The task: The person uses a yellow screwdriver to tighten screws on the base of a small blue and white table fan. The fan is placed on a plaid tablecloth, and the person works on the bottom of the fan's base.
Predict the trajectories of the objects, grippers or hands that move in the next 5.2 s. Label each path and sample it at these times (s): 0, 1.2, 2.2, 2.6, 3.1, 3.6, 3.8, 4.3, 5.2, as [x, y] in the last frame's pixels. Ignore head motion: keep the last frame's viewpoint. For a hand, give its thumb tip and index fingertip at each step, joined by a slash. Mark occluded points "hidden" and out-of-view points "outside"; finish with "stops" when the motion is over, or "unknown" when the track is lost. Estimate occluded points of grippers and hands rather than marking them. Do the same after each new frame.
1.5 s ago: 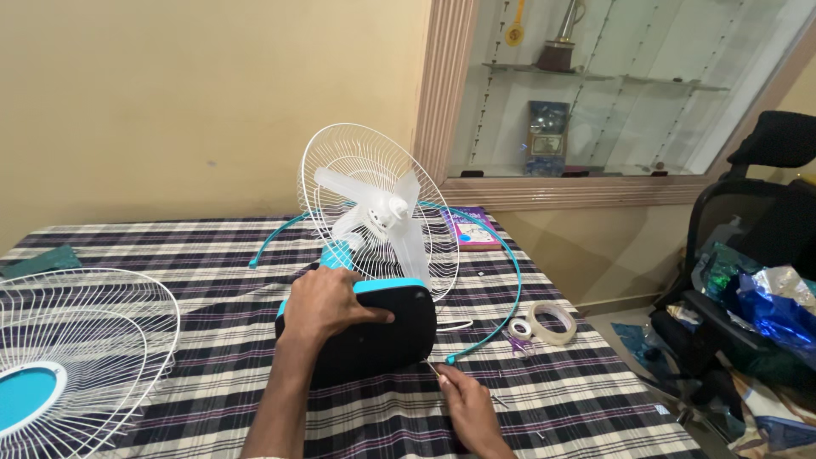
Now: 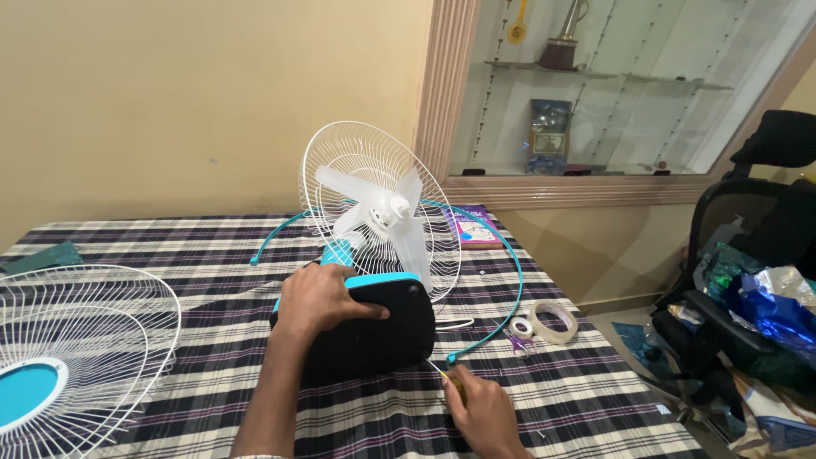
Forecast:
left hand: [386, 324]/[351, 275] [389, 323]/[353, 291] [390, 325]/[354, 296] [387, 323]/[352, 277] [385, 324]/[350, 281] [387, 325]/[351, 280] [386, 324]/[352, 279] [388, 325]/[354, 289] [391, 325]/[358, 295]
right hand: [446, 381]/[450, 383] [456, 402]/[434, 364] [439, 376]/[431, 367] [451, 377]/[437, 377] [448, 386]/[441, 369] [442, 383]/[435, 364] [447, 389]/[438, 365] [457, 404]/[435, 360] [445, 379]/[430, 372]

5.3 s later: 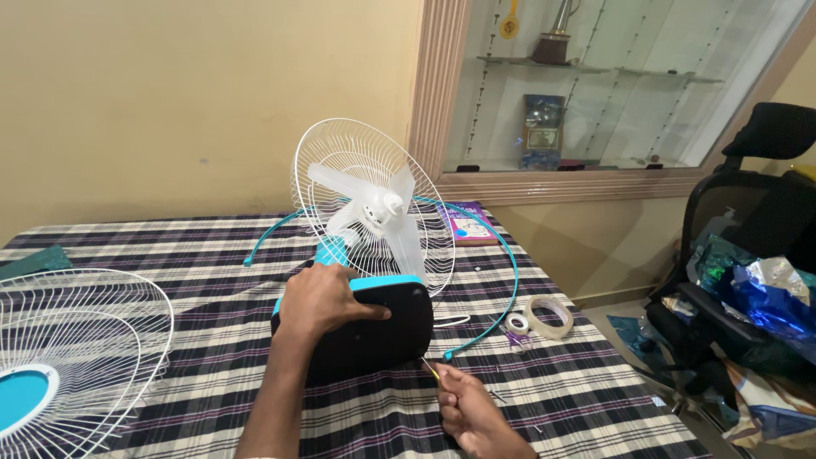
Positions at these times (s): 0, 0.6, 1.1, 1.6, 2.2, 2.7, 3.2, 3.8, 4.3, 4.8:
right hand: [445, 374]/[428, 368] [449, 383]/[445, 372] [452, 396]/[431, 356] [440, 381]/[432, 363] [448, 372]/[428, 366] [443, 373]/[436, 365] [437, 387]/[434, 367] [435, 372]/[422, 359] [443, 372]/[423, 364] [449, 384]/[443, 369]

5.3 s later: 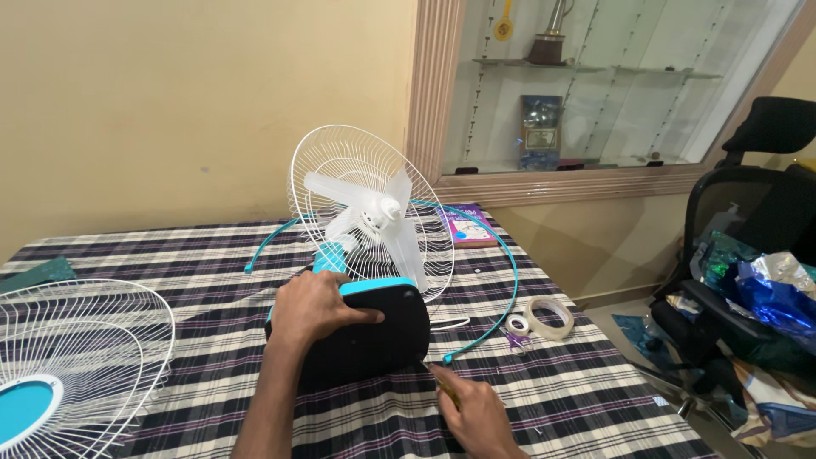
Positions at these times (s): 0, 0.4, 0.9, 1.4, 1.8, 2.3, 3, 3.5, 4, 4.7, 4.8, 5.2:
yellow screwdriver: [447, 390] [440, 382] [440, 379] [438, 379] [436, 381] [445, 382] [491, 349] [529, 368] [538, 373] [533, 368] stops
left hand: [381, 330]/[344, 287] [381, 329]/[347, 287] [382, 329]/[344, 285] [384, 328]/[348, 287] [385, 327]/[353, 289] [384, 328]/[348, 297] [383, 320]/[344, 279] [441, 333]/[434, 323] [503, 372]/[502, 357] [504, 362]/[505, 362] [503, 364]/[502, 361] [497, 349]/[497, 343]
right hand: [443, 389]/[434, 366] [440, 394]/[433, 368] [441, 394]/[434, 366] [440, 385]/[435, 373] [443, 375]/[426, 371] [448, 372]/[433, 381] [484, 356]/[476, 351] [518, 352]/[525, 333] stops

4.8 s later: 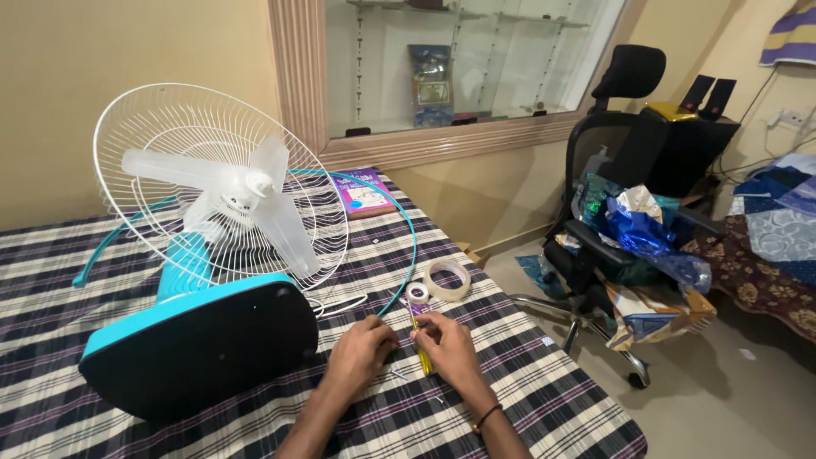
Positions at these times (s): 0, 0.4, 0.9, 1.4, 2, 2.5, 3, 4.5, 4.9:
small metal screw: hidden hidden [377, 314] [388, 324] [391, 328] [360, 343] [292, 371] [149, 373] [142, 378]
left hand: [394, 345]/[393, 342] [384, 333]/[384, 325] [374, 323]/[367, 299] [389, 333]/[380, 307] [386, 341]/[387, 317] [314, 360]/[310, 334] [81, 376]/[4, 379] [154, 374]/[122, 328] [154, 377]/[125, 332]
right hand: [413, 333]/[417, 320] [413, 330]/[416, 315] [413, 327]/[413, 314] [395, 329]/[388, 322] [395, 334]/[390, 335] [367, 346]/[362, 344] [302, 373]/[300, 373] [164, 379]/[161, 367] [158, 384]/[154, 371]

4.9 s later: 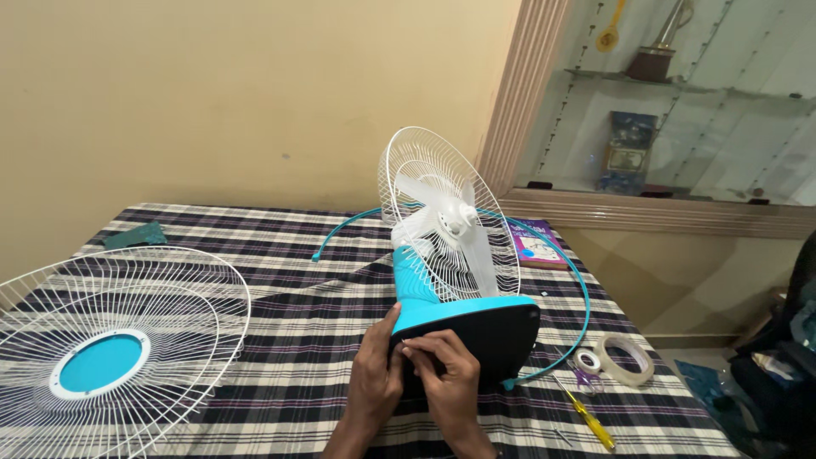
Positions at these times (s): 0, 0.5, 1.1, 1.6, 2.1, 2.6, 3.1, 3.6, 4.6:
yellow screwdriver: [588, 417] [588, 417] [588, 417] [588, 417] [588, 417] [588, 417] [590, 417] [593, 388] [588, 366]
left hand: [400, 345]/[396, 304] [399, 348]/[399, 306] [400, 346]/[396, 307] [411, 350]/[377, 310] [494, 413]/[498, 402] [563, 412]/[591, 384] [571, 403]/[576, 398] [570, 379]/[576, 368] [560, 376]/[561, 357]
right hand: [407, 351]/[408, 341] [408, 349]/[408, 339] [406, 347]/[408, 340] [457, 369]/[455, 360] [560, 377]/[555, 373] [611, 369]/[604, 364] [607, 371]/[601, 365] [646, 364]/[632, 358] [575, 371]/[563, 369]

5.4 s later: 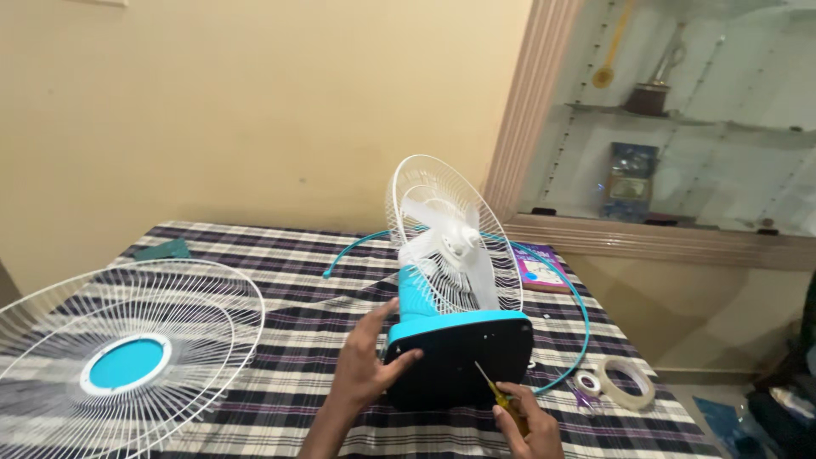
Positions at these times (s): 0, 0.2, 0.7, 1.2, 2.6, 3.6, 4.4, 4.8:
yellow screwdriver: [502, 400] [472, 390] [436, 396] stops
small metal screw: [396, 348] [396, 348] [396, 348] [412, 346] stops
left hand: [423, 356]/[397, 302] [430, 353]/[414, 308] [440, 346]/[420, 315] stops
right hand: [499, 408]/[501, 383] [470, 400]/[470, 371] [432, 403]/[431, 367] [432, 406]/[429, 371] [435, 402]/[432, 365] [451, 388]/[420, 380] [439, 396]/[441, 374] [436, 400]/[436, 368]

